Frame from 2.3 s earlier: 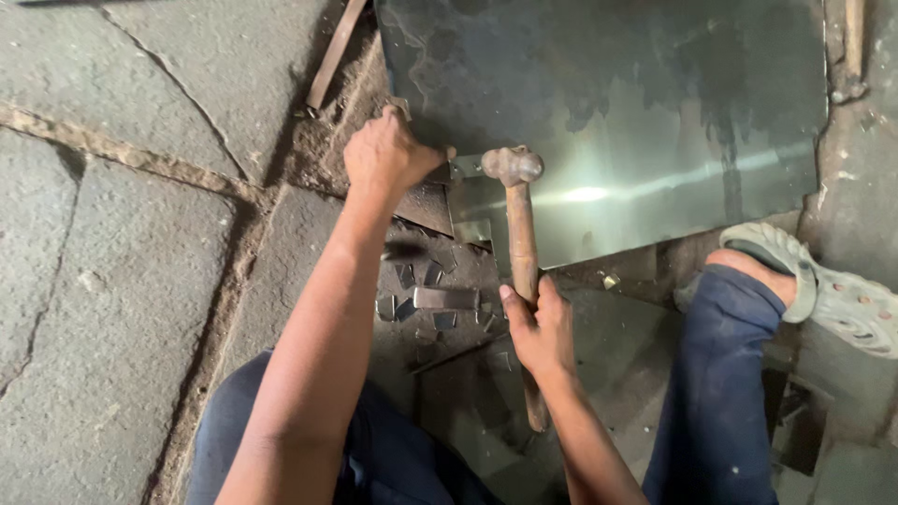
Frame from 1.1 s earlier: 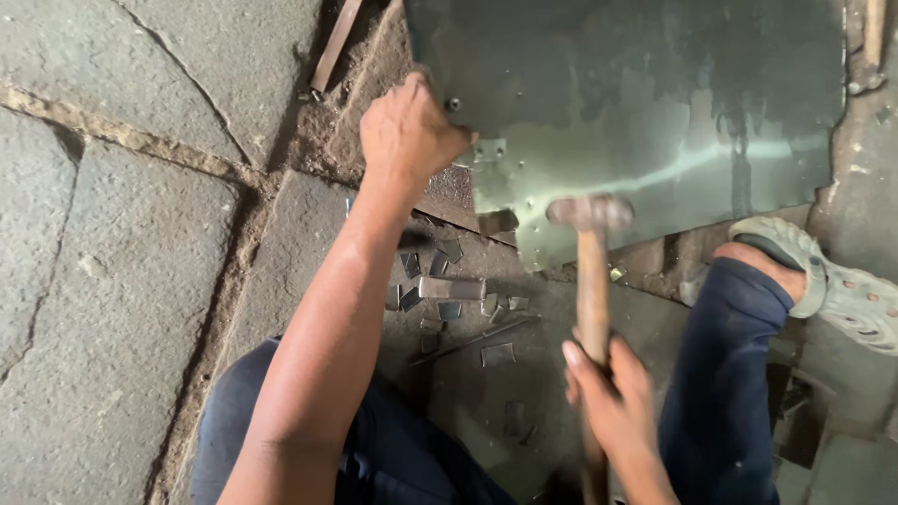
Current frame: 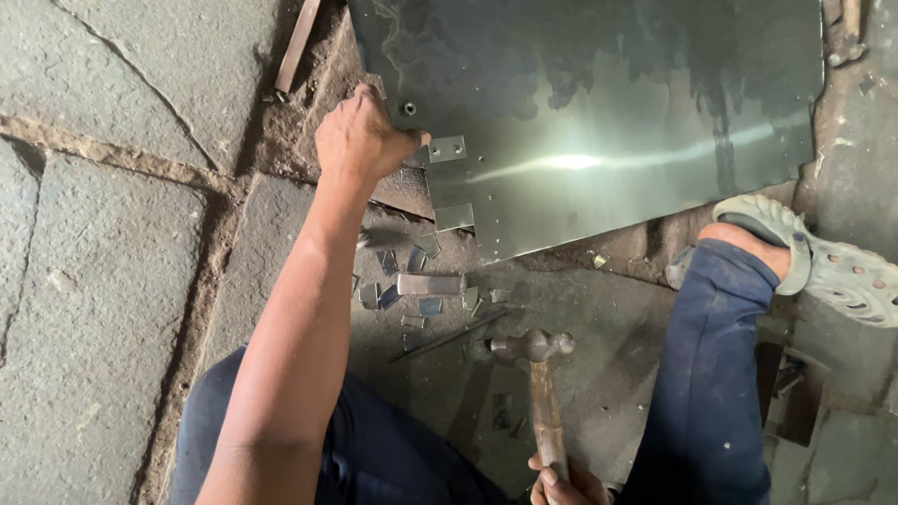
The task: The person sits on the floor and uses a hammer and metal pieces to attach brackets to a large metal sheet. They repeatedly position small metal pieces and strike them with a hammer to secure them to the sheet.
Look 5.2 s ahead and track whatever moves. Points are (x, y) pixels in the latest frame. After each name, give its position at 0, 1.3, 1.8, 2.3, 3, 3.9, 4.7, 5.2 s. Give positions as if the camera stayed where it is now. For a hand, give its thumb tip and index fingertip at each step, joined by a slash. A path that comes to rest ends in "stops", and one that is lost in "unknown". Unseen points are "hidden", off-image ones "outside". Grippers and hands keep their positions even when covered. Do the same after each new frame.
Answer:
ball-peen hammer with wooden handle: (544, 403) (549, 371) stops
large notched metal sheet with bracket: (596, 105) (565, 81) (568, 66) (574, 82) (565, 90) (559, 93) (567, 141) (533, 219)
left hand: (424, 142)/(367, 112) (422, 125)/(370, 100) (432, 135)/(375, 108) (440, 141)/(382, 105) (437, 144)/(381, 114) (436, 140)/(379, 109) (440, 146)/(386, 114) unknown
right hand: (548, 474)/(539, 461) (411, 172)/(416, 161) (425, 186)/(432, 177) (452, 173)/(444, 165) (444, 169)/(429, 167) (439, 168)/(422, 164) (445, 173)/(434, 161) (438, 181)/(433, 178)

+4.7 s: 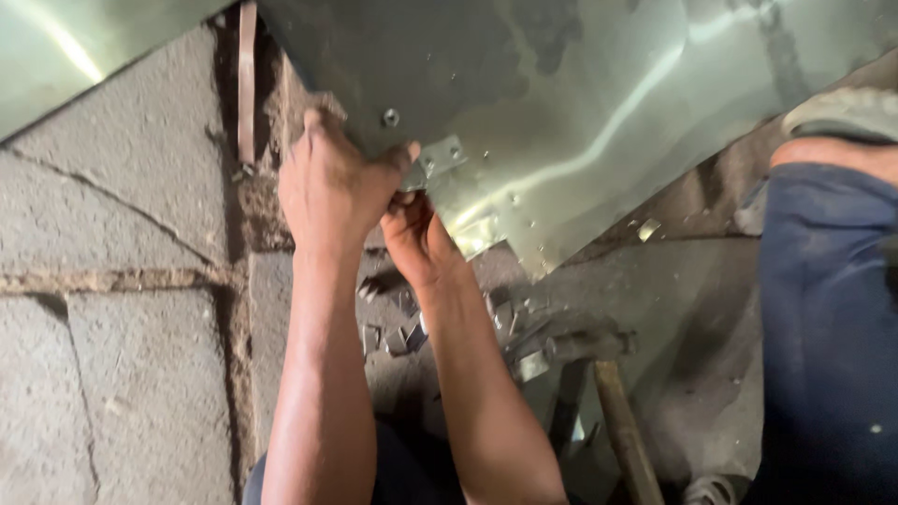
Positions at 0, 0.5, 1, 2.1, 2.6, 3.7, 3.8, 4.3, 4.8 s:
large notched metal sheet with bracket: (575, 84) (563, 188) (558, 197) (556, 196) (558, 194) (555, 181) (558, 181) (559, 175) (555, 173)
right hand: (440, 169)/(423, 160) (439, 178)/(431, 177) (439, 180)/(429, 181) (424, 187)/(420, 191) (422, 185)/(416, 191) (423, 199)/(416, 201) (420, 194)/(414, 199) (412, 197)/(409, 206) (430, 198)/(426, 214)

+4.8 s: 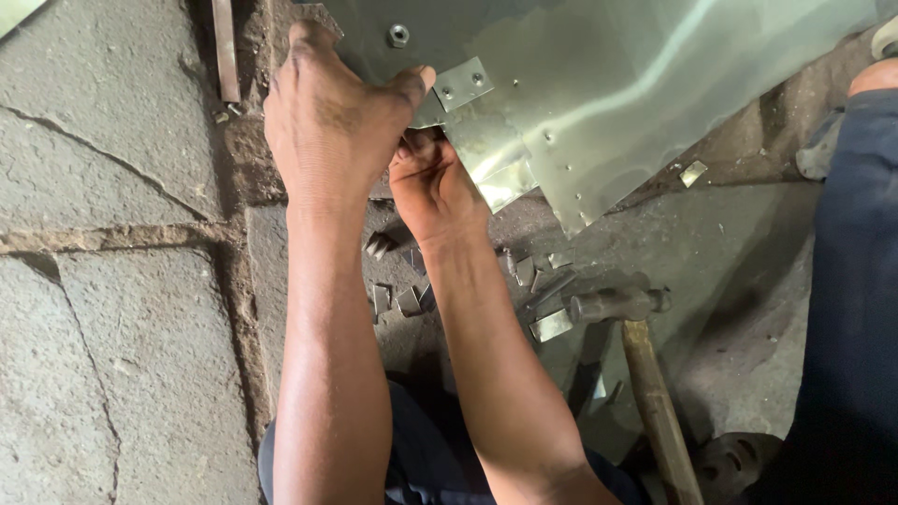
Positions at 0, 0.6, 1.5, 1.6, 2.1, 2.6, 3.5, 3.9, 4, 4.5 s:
large notched metal sheet with bracket: (603, 81) (600, 73) (604, 92) (602, 103) (610, 103) (598, 95) (604, 62) (600, 59) (601, 56) (596, 53)
left hand: (420, 74)/(329, 40) (421, 81)/(335, 60) (419, 79)/(346, 36) (423, 72)/(353, 32) (426, 61)/(370, 46) (422, 58)/(356, 48) (426, 70)/(333, 42) (420, 71)/(340, 54) (418, 74)/(341, 58) (416, 79)/(334, 55)
right hand: (448, 122)/(444, 142) (456, 125)/(449, 131) (477, 100)/(453, 103) (476, 97)/(454, 100) (459, 107)/(447, 117) (460, 105)/(446, 103) (461, 109)/(448, 123) (463, 110)/(450, 135) stops

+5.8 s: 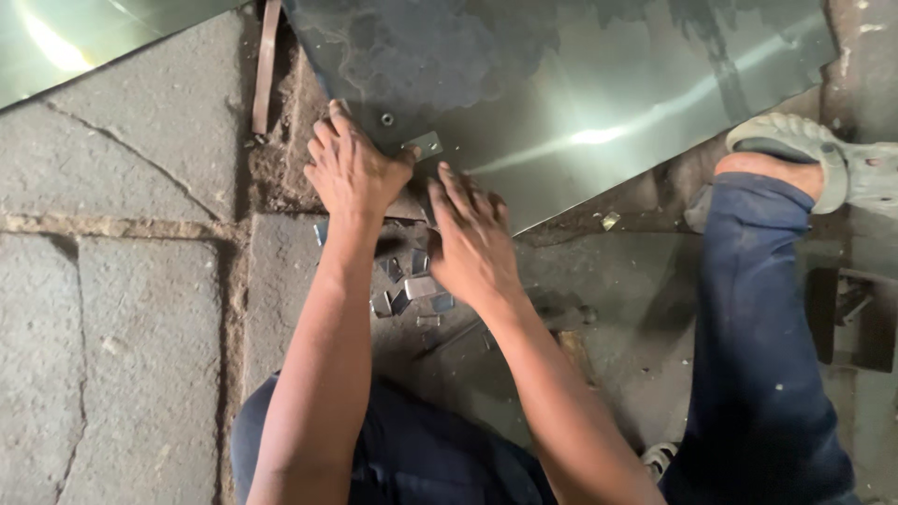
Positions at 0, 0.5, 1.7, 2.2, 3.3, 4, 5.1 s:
ball-peen hammer with wooden handle: (574, 353) (574, 353) (574, 353) (617, 343) (475, 206) (526, 225) (541, 177)
large notched metal sheet with bracket: (561, 84) (561, 89) (558, 69) (558, 69) (558, 69) (558, 69) (565, 45)
left hand: (415, 151)/(325, 102) (388, 142)/(357, 84) (424, 219)/(404, 153) (437, 218)/(407, 152) (447, 225)/(411, 155) (452, 230)/(437, 166) (385, 118)/(353, 107)
right hand: (436, 231)/(440, 182) (425, 238)/(426, 184) (534, 359)/(563, 307) (599, 396)/(602, 373) (488, 230)/(502, 206) (521, 253)/(534, 241) (536, 241)/(545, 244)

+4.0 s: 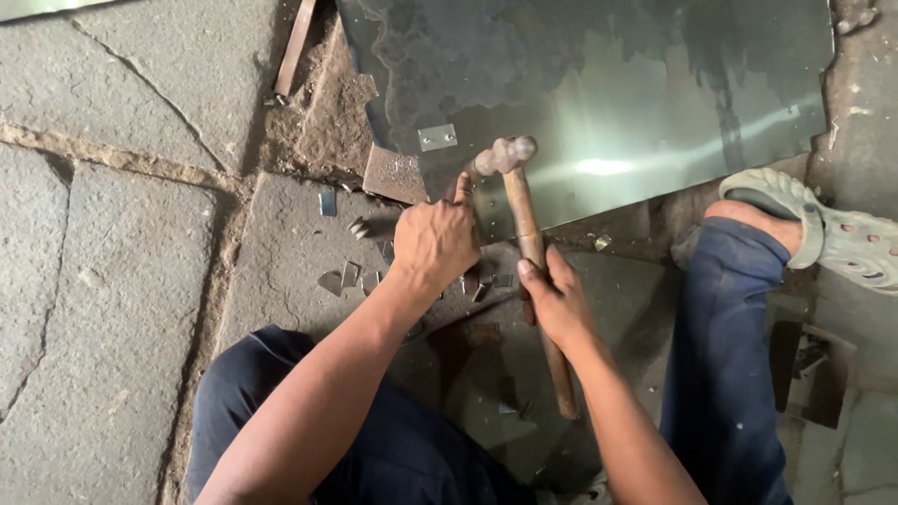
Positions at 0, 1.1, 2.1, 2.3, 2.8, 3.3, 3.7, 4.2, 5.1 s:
ball-peen hammer with wooden handle: (529, 238) (550, 191) (543, 131) (791, 207) (767, 262) (510, 214) (499, 182) (463, 212) (613, 324)
large notched metal sheet with bracket: (589, 98) (596, 82) (592, 69) (590, 74) (594, 72) (600, 82) (607, 92) (593, 91) (493, 136)
left hand: (461, 230)/(458, 168) (417, 114)/(387, 98) (418, 107)/(383, 83) (416, 110)/(389, 97) (419, 110)/(390, 100) (423, 114)/(394, 98) (421, 110)/(390, 100) (418, 111)/(386, 93) (294, 67)/(297, 55)
right hand: (522, 263)/(534, 255) (549, 248)/(553, 254) (570, 202)/(571, 201) (661, 156)/(661, 151) (745, 167)/(741, 158) (515, 254)/(516, 270) (519, 216)/(519, 220) (470, 254)/(490, 266) (588, 319)/(580, 337)

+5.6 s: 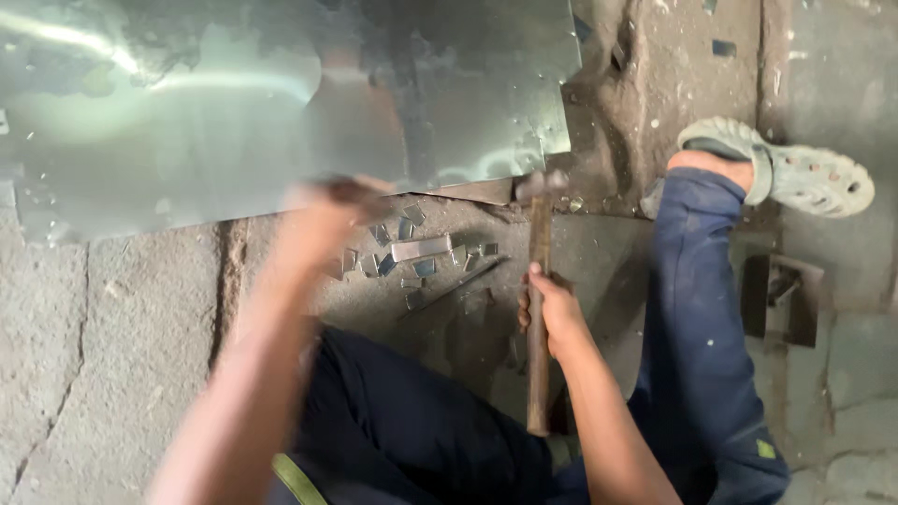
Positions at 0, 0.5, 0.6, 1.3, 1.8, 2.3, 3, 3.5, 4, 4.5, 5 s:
ball-peen hammer with wooden handle: (539, 274) (496, 295) (496, 295) (496, 295) (496, 295) (496, 295) (496, 295) (496, 295) (508, 288) (510, 300) hidden
large notched metal sheet with bracket: (295, 91) (272, 72) (267, 68) (320, 37) (393, 48) (409, 71) (437, 57) (441, 44) (442, 25) outside outside
left hand: (378, 192)/(374, 183) (412, 177)/(418, 192) (405, 176)/(409, 189) (374, 157)/(384, 172) (364, 161)/(371, 175) (408, 173)/(404, 197) (307, 66)/(283, 67) (357, 182)/(337, 186) (369, 179)/(354, 199) (363, 152)/(366, 157) (385, 139)/(377, 147)
right hand: (538, 268)/(529, 285) (572, 216)/(579, 238) (572, 171)/(587, 175) (602, 109)/(610, 119) (582, 199)/(585, 211) (580, 239)/(582, 246) (436, 219)/(438, 226) (435, 212)/(439, 213) (484, 257)/(516, 242) (423, 182)/(407, 130) (410, 181)/(407, 113)

